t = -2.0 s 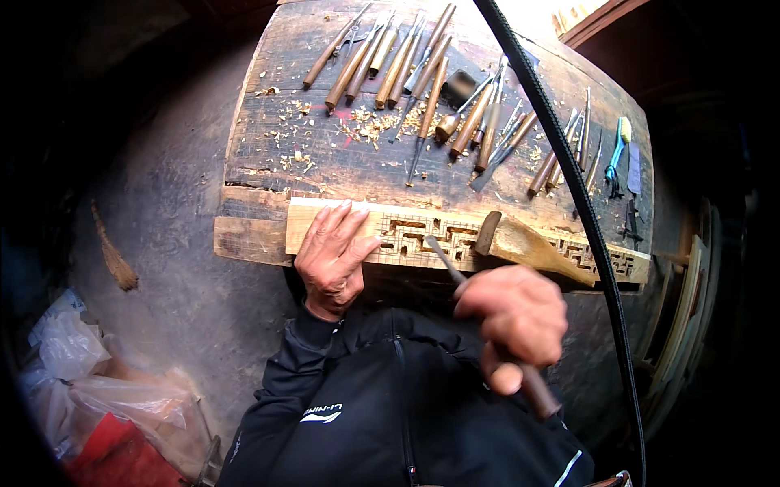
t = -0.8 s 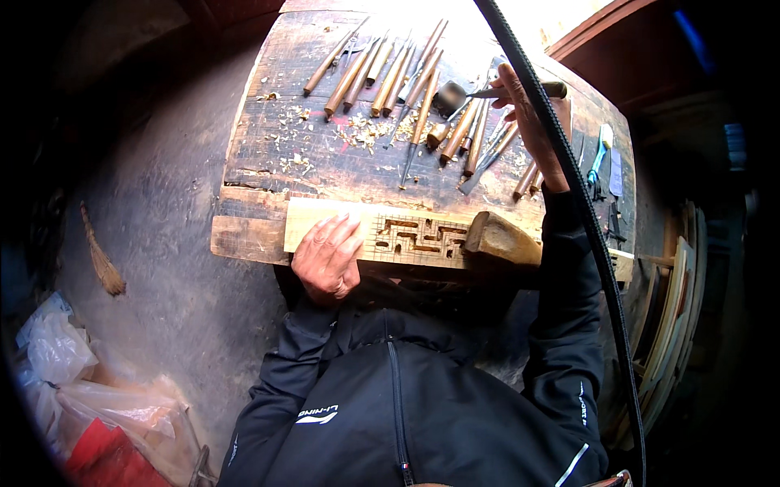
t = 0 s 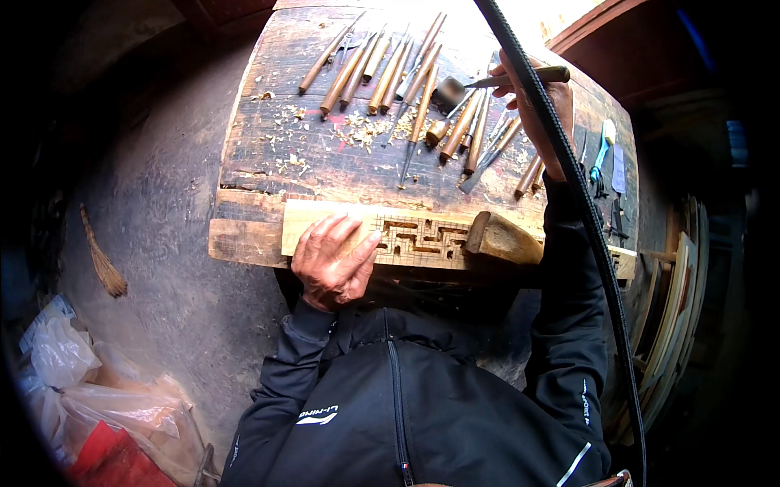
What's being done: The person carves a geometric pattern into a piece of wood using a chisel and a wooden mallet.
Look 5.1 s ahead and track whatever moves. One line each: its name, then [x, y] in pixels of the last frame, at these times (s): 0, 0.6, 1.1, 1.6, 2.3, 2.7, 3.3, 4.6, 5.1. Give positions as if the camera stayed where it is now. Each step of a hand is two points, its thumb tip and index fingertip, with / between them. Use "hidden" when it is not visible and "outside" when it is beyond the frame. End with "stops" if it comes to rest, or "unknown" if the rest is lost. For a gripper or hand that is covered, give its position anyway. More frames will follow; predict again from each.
chisel with dark wooden handle: [514, 78] [562, 155] [441, 304] [430, 293] [457, 282] [453, 275] [458, 256] [451, 243] [459, 280]
left hand: [370, 249]/[375, 233] [372, 248]/[358, 240] [410, 267]/[373, 276] [401, 256]/[378, 270] [431, 279]/[419, 241] [426, 277]/[410, 233] [435, 282]/[404, 228] [435, 276]/[416, 226] [430, 286]/[418, 241]
right hand: [505, 57]/[494, 72] [537, 134]/[526, 151] [441, 348]/[435, 332] [439, 332]/[426, 320] [522, 352]/[465, 308] [509, 344]/[454, 302] [388, 227]/[408, 252] [368, 194]/[392, 238] [482, 296]/[464, 299]

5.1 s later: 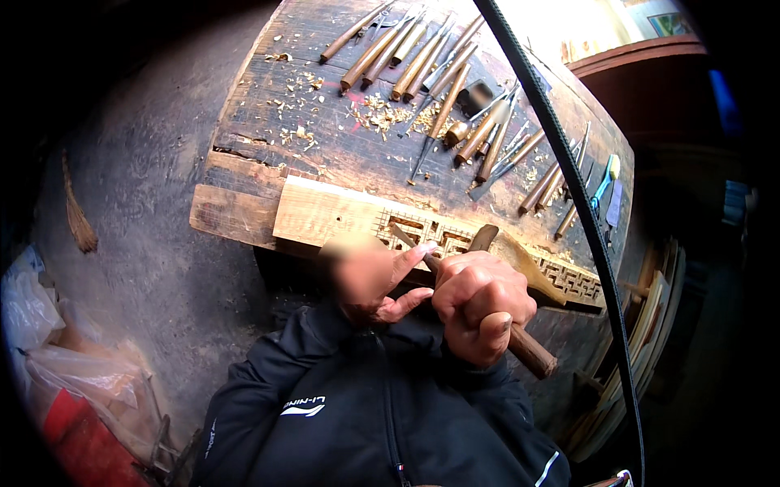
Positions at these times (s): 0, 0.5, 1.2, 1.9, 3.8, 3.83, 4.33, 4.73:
chisel with dark wooden handle: [468, 295] [474, 265] [465, 297] [463, 288] [493, 246] [493, 249] [449, 340] [423, 341]
left hand: [426, 291]/[425, 244] [428, 278]/[413, 227] [437, 294]/[437, 244] [433, 289]/[433, 233] [439, 288]/[436, 227] [439, 293]/[435, 233] [413, 288]/[422, 269] [398, 277]/[408, 261]
right hand: [514, 325]/[476, 317] [482, 258]/[464, 279] [517, 367]/[475, 332] [510, 327]/[470, 325] [518, 208]/[499, 257] [527, 227]/[506, 270] [477, 423]/[454, 386] [418, 433]/[421, 385]

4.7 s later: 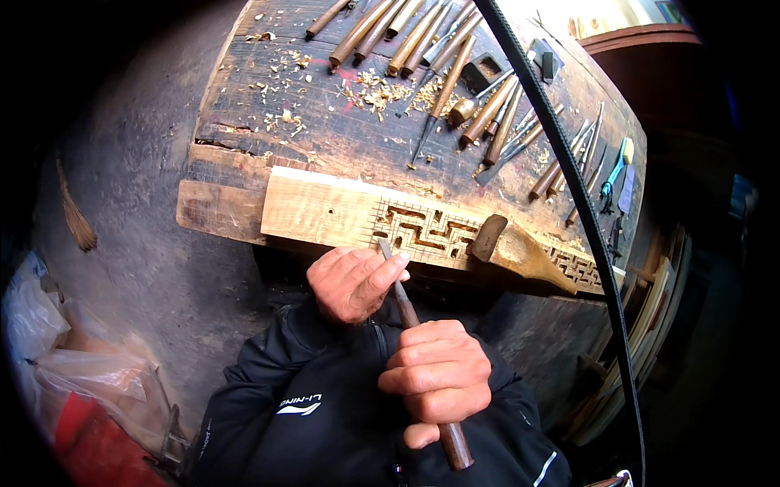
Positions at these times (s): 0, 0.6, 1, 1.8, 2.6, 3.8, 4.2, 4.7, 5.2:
chisel with dark wooden handle: [422, 346] [431, 331] [440, 327] [446, 321] [432, 310] [439, 320] [440, 318] [455, 297] [435, 340]
left hand: [396, 270]/[406, 255] [394, 265]/[407, 248] [397, 264]/[406, 249] [396, 260]/[409, 246] [393, 262]/[407, 240] [399, 264]/[406, 251] [400, 263]/[406, 247] [395, 258]/[408, 234] [397, 273]/[411, 255]
right hand: [412, 451]/[418, 393] [450, 432]/[432, 378] [473, 423]/[445, 377] [488, 403]/[455, 371] [431, 363]/[433, 354] [466, 410]/[443, 372] [464, 404]/[443, 371] [441, 328]/[435, 335] [425, 429]/[426, 391]

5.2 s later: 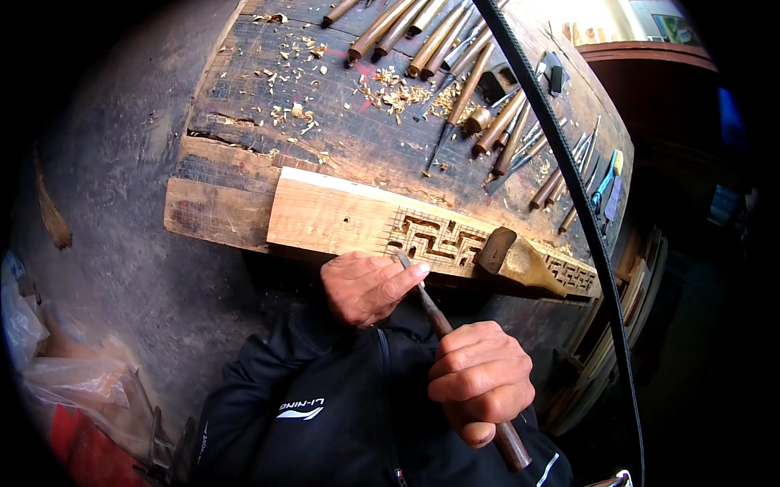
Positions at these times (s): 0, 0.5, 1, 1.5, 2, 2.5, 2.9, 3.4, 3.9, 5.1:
chisel with dark wooden handle: [457, 352] [452, 341] [449, 342] [479, 309] [456, 366] [519, 337] [522, 304] [516, 303] [470, 346] [505, 310]
left hand: [405, 280]/[427, 265] [407, 276]/[428, 264] [405, 277]/[427, 263] [406, 269]/[420, 243] [432, 307]/[444, 297] [410, 276]/[425, 262] [383, 291]/[398, 210] [384, 296]/[395, 211] [362, 288]/[378, 210] [354, 273]/[360, 205]
right hand: [468, 440]/[454, 402] [464, 429]/[453, 391] [457, 431]/[451, 393] [497, 325]/[474, 339] [461, 456]/[467, 418] [560, 414]/[493, 373] [587, 326]/[515, 319] [574, 323]/[501, 309] [434, 374]/[426, 331] [550, 333]/[486, 326]

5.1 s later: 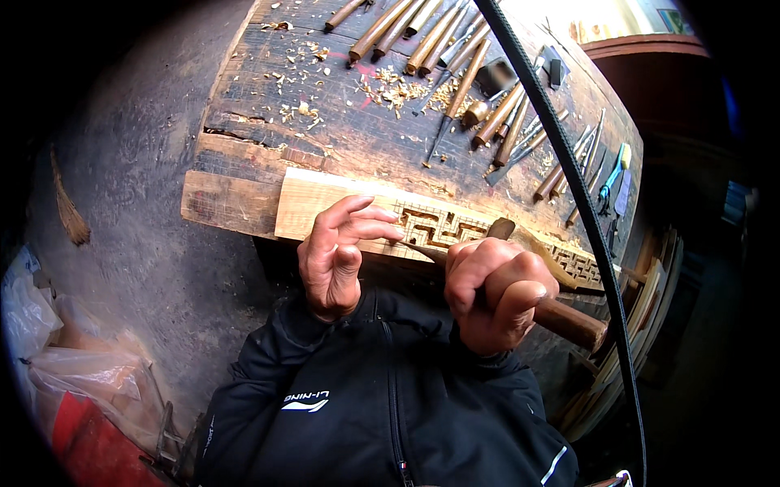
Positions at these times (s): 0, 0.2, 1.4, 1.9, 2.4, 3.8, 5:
chisel with dark wooden handle: [495, 285] [484, 301] [509, 258] [496, 281] [503, 262] [495, 266] [461, 280]
left hand: [353, 253]/[363, 193] [352, 253]/[361, 193] [337, 285]/[351, 221] [344, 275]/[349, 218] [346, 281]/[351, 224] [376, 283]/[377, 228] [438, 291]/[426, 238]
right hand: [538, 304]/[480, 304] [525, 320]/[471, 306] [527, 232]/[489, 267] [501, 295]/[470, 294] [555, 252]/[502, 274] [550, 317]/[510, 304] [460, 335]/[464, 319]

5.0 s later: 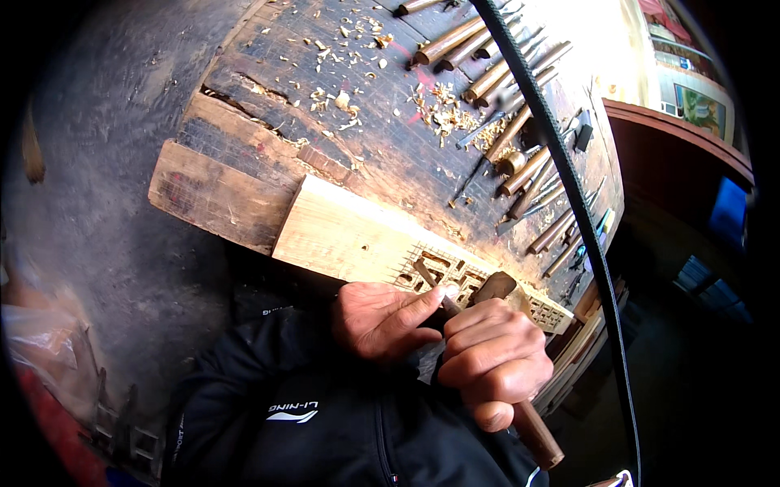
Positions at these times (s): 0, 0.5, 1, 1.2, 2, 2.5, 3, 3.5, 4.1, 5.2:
chisel with dark wooden handle: [480, 347] [492, 350] [476, 388] [480, 399] [524, 336] [525, 334] [524, 339] [509, 354] [523, 349] [517, 344]
left hand: [435, 336]/[441, 288] [427, 319]/[445, 287] [414, 333]/[439, 324] [416, 334]/[437, 325] [437, 332]/[457, 281] [433, 319]/[451, 281] [430, 319]/[463, 285] [434, 326]/[459, 291] [432, 327]/[464, 293] [438, 332]/[467, 292]
right hand: [507, 423]/[483, 387] [517, 428]/[497, 382] [509, 447]/[472, 417] [503, 444]/[479, 414] [590, 372]/[535, 361] [596, 370]/[535, 359] [596, 374]/[535, 361] [567, 411]/[511, 378] [593, 400]/[531, 383] [584, 395]/[521, 371]

